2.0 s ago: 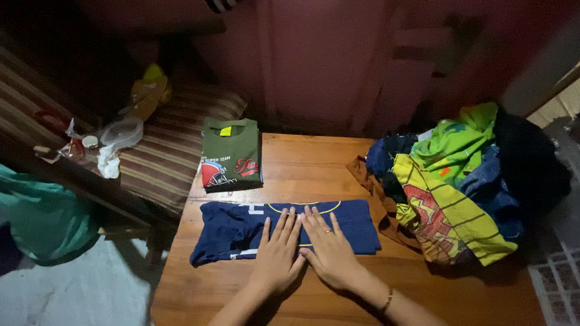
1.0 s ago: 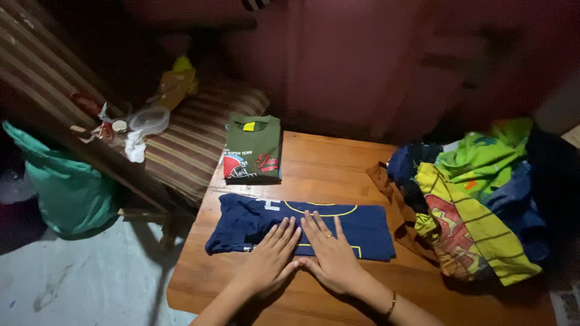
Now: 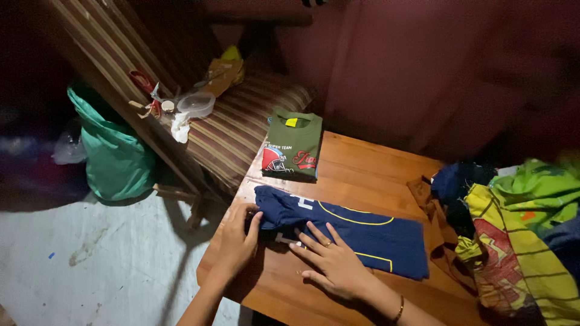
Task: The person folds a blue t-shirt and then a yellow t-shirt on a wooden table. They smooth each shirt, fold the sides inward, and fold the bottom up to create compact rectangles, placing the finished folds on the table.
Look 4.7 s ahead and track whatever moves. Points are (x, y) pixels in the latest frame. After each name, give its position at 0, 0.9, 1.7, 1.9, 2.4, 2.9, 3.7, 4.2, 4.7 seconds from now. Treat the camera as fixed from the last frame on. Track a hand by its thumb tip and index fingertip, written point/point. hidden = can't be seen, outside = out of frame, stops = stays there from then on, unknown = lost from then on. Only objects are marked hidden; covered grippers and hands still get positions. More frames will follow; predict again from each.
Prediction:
left hand: (258, 215)/(255, 210) (261, 222)/(263, 211) (267, 241)/(271, 221) (266, 234)/(275, 216) (267, 237)/(275, 217) (267, 235)/(269, 218) (280, 244)/(292, 215) (282, 255)/(290, 238) (274, 219)/(271, 204)
right hand: (302, 276)/(293, 244) (303, 246)/(297, 232) (292, 242)/(290, 237) (287, 248)/(284, 242) (297, 257)/(292, 242) (296, 255)/(294, 247) (305, 227)/(302, 218) (312, 230)/(305, 224) (293, 217)/(288, 207)

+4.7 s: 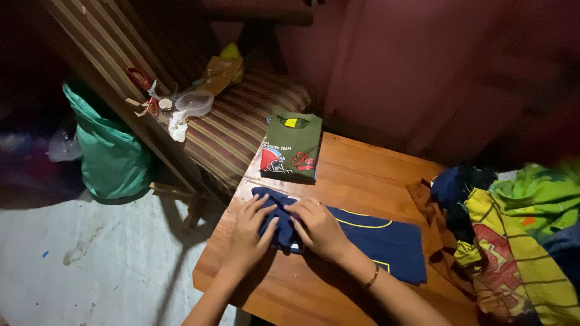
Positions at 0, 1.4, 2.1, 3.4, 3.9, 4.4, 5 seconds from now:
navy blue t-shirt with lettering: (332, 235) (331, 235) (333, 237) (329, 238) (322, 231) (285, 220) (283, 223)
left hand: (274, 222)/(271, 207) (287, 235)/(276, 199) (342, 245)/(347, 212) (420, 233)/(409, 236) (347, 200)/(340, 199) (264, 197)/(263, 200) (259, 211)/(246, 199)
right hand: (293, 220)/(289, 210) (283, 228)/(283, 200) (346, 242)/(349, 215) (408, 263)/(419, 247) (366, 232)/(371, 208) (290, 224)/(290, 198) (277, 228)/(277, 202)

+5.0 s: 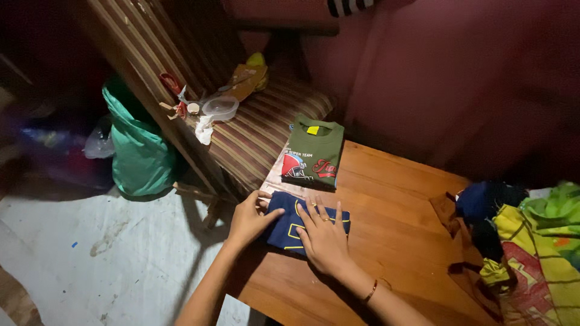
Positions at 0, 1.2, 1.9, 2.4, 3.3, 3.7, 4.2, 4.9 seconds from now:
navy blue t-shirt with lettering: (304, 225) (329, 229) (367, 242) (365, 240) (367, 243) (370, 242) (364, 242) (365, 258)
left hand: (280, 212)/(268, 200) (328, 226)/(318, 201) (342, 196)/(337, 196) (342, 195)/(335, 196) (374, 244)/(374, 216) (381, 276)/(378, 216) (364, 239)/(356, 206) (343, 232)/(347, 221)
right hand: (298, 229)/(299, 204) (331, 234)/(343, 205) (411, 229)/(412, 226) (400, 221)/(403, 223) (377, 239)/(382, 216) (376, 243)/(384, 215) (370, 249)/(379, 219) (398, 246)/(398, 237)

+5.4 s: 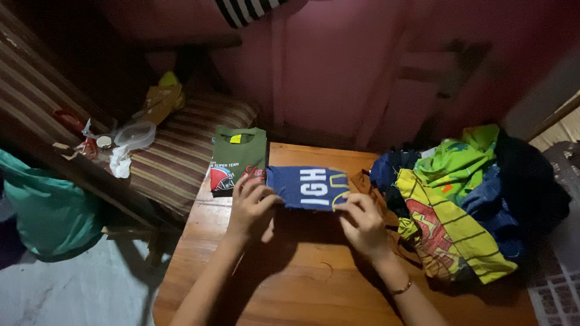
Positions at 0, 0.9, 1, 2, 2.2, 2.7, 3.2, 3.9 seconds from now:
navy blue t-shirt with lettering: (306, 188) (307, 205) (306, 207) (309, 218) (311, 234) (308, 236) (307, 230) (267, 180)
left hand: (274, 201)/(278, 199) (304, 198)/(302, 181) (302, 200)/(301, 181) (292, 204)/(292, 195) (289, 204)/(287, 187) (288, 219)/(270, 228) (291, 218)/(274, 210) (245, 167)/(240, 159)
right hand: (339, 212)/(337, 205) (310, 204)/(316, 183) (310, 208)/(318, 186) (319, 235)/(316, 209) (316, 251)/(319, 229) (328, 222)/(335, 217) (312, 221)/(329, 208) (273, 180)/(274, 160)

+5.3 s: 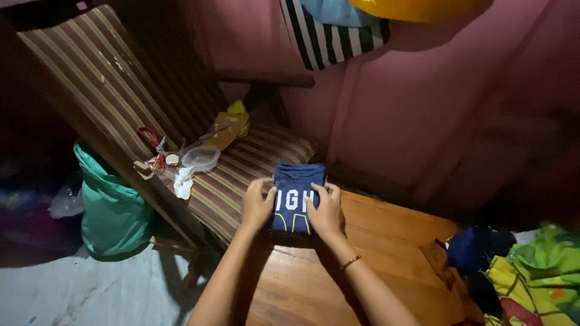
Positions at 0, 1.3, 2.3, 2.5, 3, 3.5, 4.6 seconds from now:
yellow striped printed shirt: (526, 297) (526, 297) outside outside outside outside (460, 320)
left hand: (274, 189)/(270, 181) (350, 216)/(348, 193) outside/(569, 310) outside/(547, 313) (518, 301)/(521, 296) (505, 300)/(505, 279) (482, 314)/(480, 304)
right hand: (309, 200)/(315, 187) (351, 219)/(354, 194) outside outside/(572, 322) outside outside outside/(502, 315)

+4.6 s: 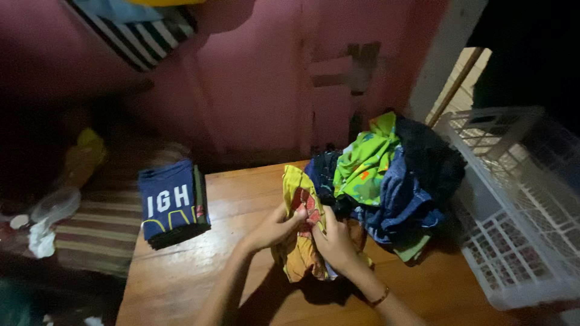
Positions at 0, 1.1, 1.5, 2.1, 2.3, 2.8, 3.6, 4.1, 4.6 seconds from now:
yellow striped printed shirt: (304, 226) (233, 225) (241, 234) (254, 228) (236, 240) (251, 257) (235, 204) (237, 212) (245, 219)
left hand: (303, 214)/(306, 208) (231, 241)/(223, 228) (225, 246)/(205, 217) (210, 235)/(201, 220) (193, 232)/(181, 221) (203, 271)/(211, 235) (180, 238)/(198, 220) (178, 268)/(180, 258) (187, 262)/(186, 247)
right hand: (312, 223)/(315, 208) (233, 232)/(234, 186) (257, 208)/(245, 195) (274, 191)/(269, 185) (261, 248)/(250, 223) (278, 242)/(255, 237) (270, 240)/(267, 215) (275, 242)/(275, 237) (234, 264)/(235, 257)

